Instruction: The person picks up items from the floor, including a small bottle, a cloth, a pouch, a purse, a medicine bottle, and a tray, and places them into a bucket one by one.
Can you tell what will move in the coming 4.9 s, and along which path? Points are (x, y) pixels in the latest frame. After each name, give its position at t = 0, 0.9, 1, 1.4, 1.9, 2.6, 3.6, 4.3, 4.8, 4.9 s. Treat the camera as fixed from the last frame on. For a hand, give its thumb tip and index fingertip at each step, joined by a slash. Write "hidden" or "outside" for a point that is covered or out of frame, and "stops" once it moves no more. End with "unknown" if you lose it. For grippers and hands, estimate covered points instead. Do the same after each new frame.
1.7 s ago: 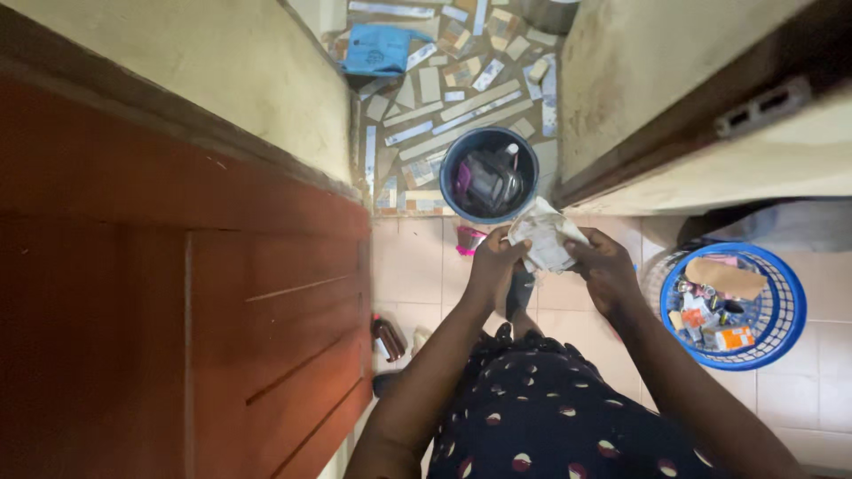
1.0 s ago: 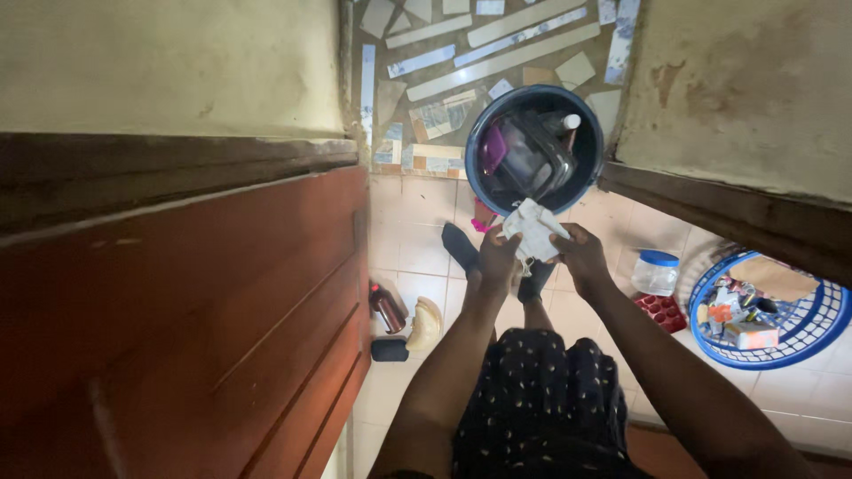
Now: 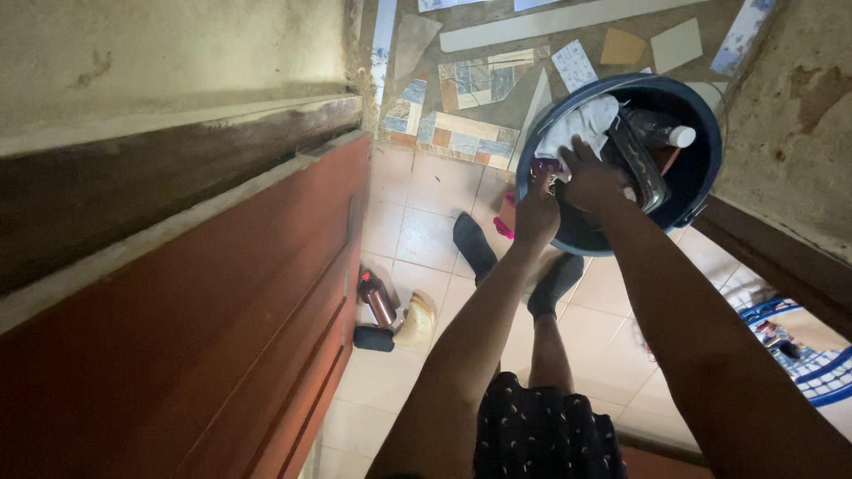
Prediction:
white cloth: (575, 129) (574, 198) (574, 198) (574, 198) (574, 198) hidden hidden hidden hidden hidden
left hand: (546, 197)/(549, 167) outside/(535, 380) outside outside outside outside outside outside outside outside
right hand: (558, 178)/(562, 137) (754, 451)/(625, 363) outside/(637, 468) outside outside outside outside outside outside outside

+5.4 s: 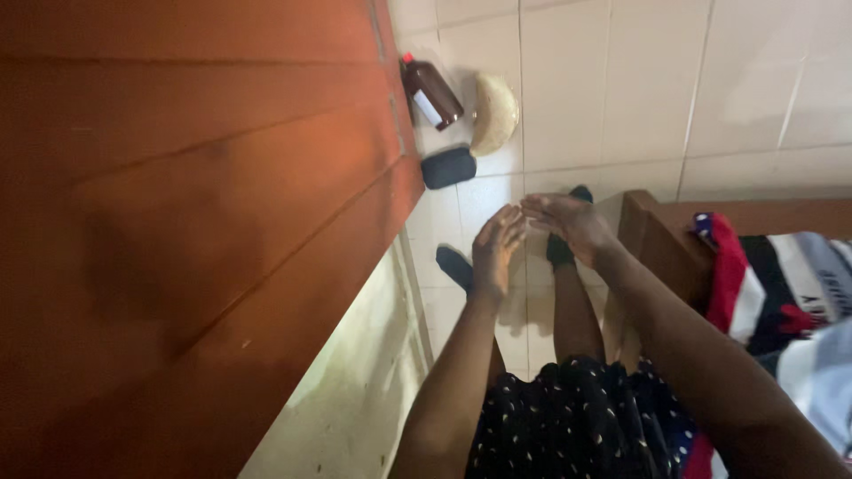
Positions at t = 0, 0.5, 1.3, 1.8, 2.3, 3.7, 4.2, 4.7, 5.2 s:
black pouch: (449, 168) (449, 168) (460, 179) (479, 201) (553, 219) hidden hidden hidden outside
left hand: (502, 218)/(510, 205) (445, 205)/(449, 203) (446, 194)/(444, 195) (459, 216)/(451, 211) (496, 227)/(493, 212) unknown
right hand: (550, 197)/(531, 197) (482, 190)/(479, 188) (480, 189)/(483, 175) (503, 205)/(503, 189) (617, 238)/(608, 209) unknown

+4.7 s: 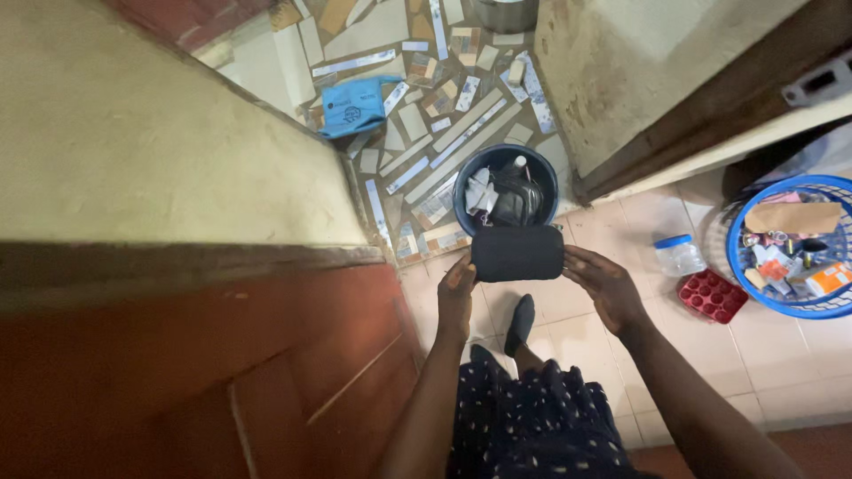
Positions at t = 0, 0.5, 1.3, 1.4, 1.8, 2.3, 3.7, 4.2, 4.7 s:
black pouch: (518, 253) (512, 203) (506, 189) (506, 189) (497, 177) stops
left hand: (474, 268)/(477, 255) (479, 215)/(478, 211) (479, 201)/(480, 195) (483, 204)/(481, 198) (487, 209)/(489, 203) (490, 214)/(502, 212) (511, 330)/(527, 319) (638, 477)/(666, 462) outside
right hand: (580, 263)/(565, 250) (553, 209)/(547, 203) (534, 198)/(534, 195) (533, 197)/(534, 192) (513, 203)/(514, 195) (533, 203)/(513, 206) (573, 344)/(547, 332) outside outside

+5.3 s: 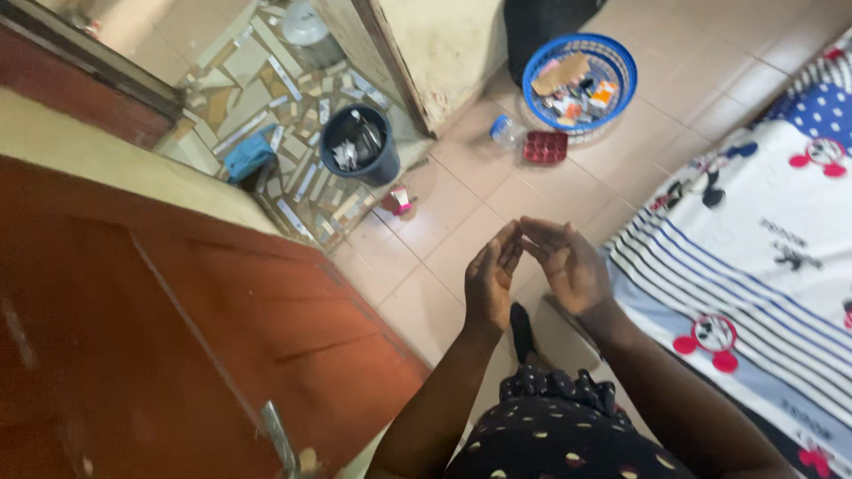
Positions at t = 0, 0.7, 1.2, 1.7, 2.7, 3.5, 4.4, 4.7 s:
left hand: (492, 244)/(512, 229) (507, 366)/(526, 337) (527, 372)/(540, 331) (541, 347)/(556, 309) outside outside outside outside
right hand: (556, 252)/(550, 219) (602, 362)/(556, 351) (614, 329)/(565, 330) (638, 321)/(584, 318) outside outside outside outside

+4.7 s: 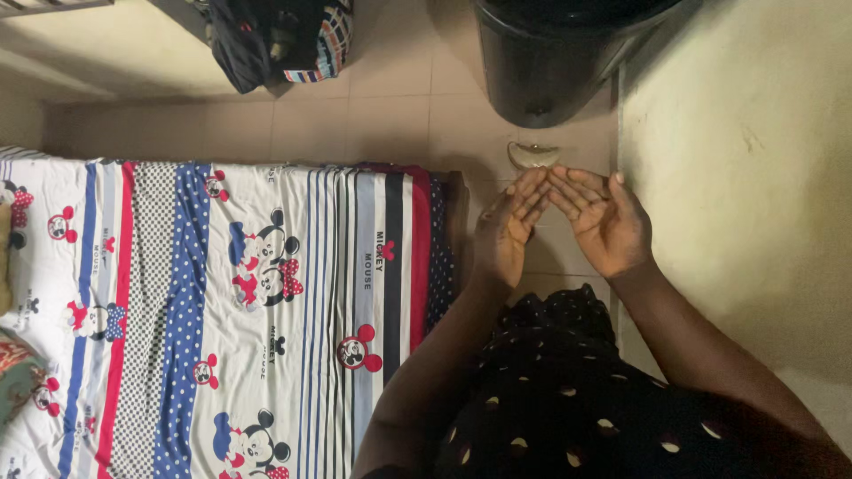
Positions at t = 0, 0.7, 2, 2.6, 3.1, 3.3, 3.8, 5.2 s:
gold crescent-shaped clutch purse: (532, 157) (532, 157) (532, 157) (544, 162) (535, 182) (532, 168) (475, 136) (455, 363)
left hand: (507, 187)/(533, 169) (542, 111)/(557, 112) (528, 167)/(529, 169) (522, 162)/(516, 162) (518, 189)/(518, 190) (514, 175)/(511, 179) (441, 160)/(435, 163) outside/(457, 474)
right hand: (620, 172)/(575, 174) (607, 82)/(575, 96) (562, 151)/(560, 154) (567, 151)/(572, 147) (556, 161)/(557, 155) (558, 146)/(556, 139) (513, 94)/(503, 79) (483, 289)/(421, 299)

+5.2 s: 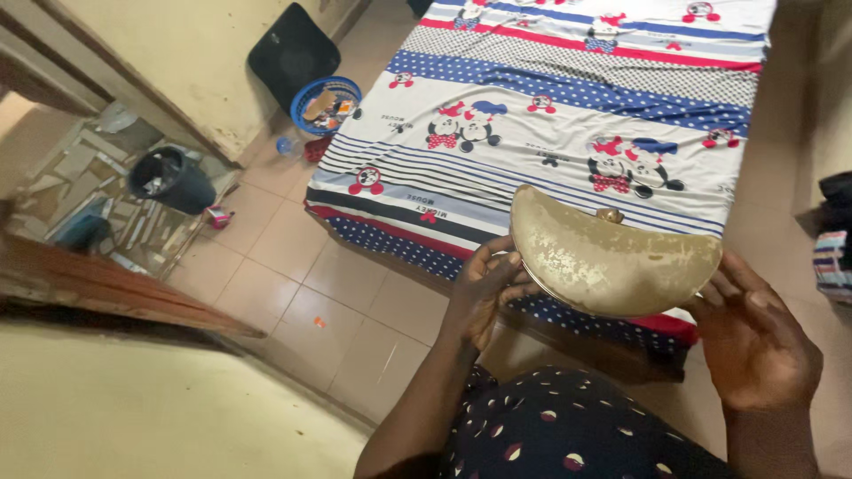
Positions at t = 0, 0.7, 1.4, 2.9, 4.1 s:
gold crescent-shaped clutch purse: (610, 262) (349, 228) (246, 188) (35, 106) (39, 85)
left hand: (518, 253)/(521, 238) (278, 260)/(291, 246) (201, 236)/(213, 228) outside (9, 117)/(28, 123)
right hand: (746, 283)/(711, 242) (420, 197)/(405, 183) (285, 131)/(278, 137) (113, 50)/(109, 62) (65, 42)/(60, 52)

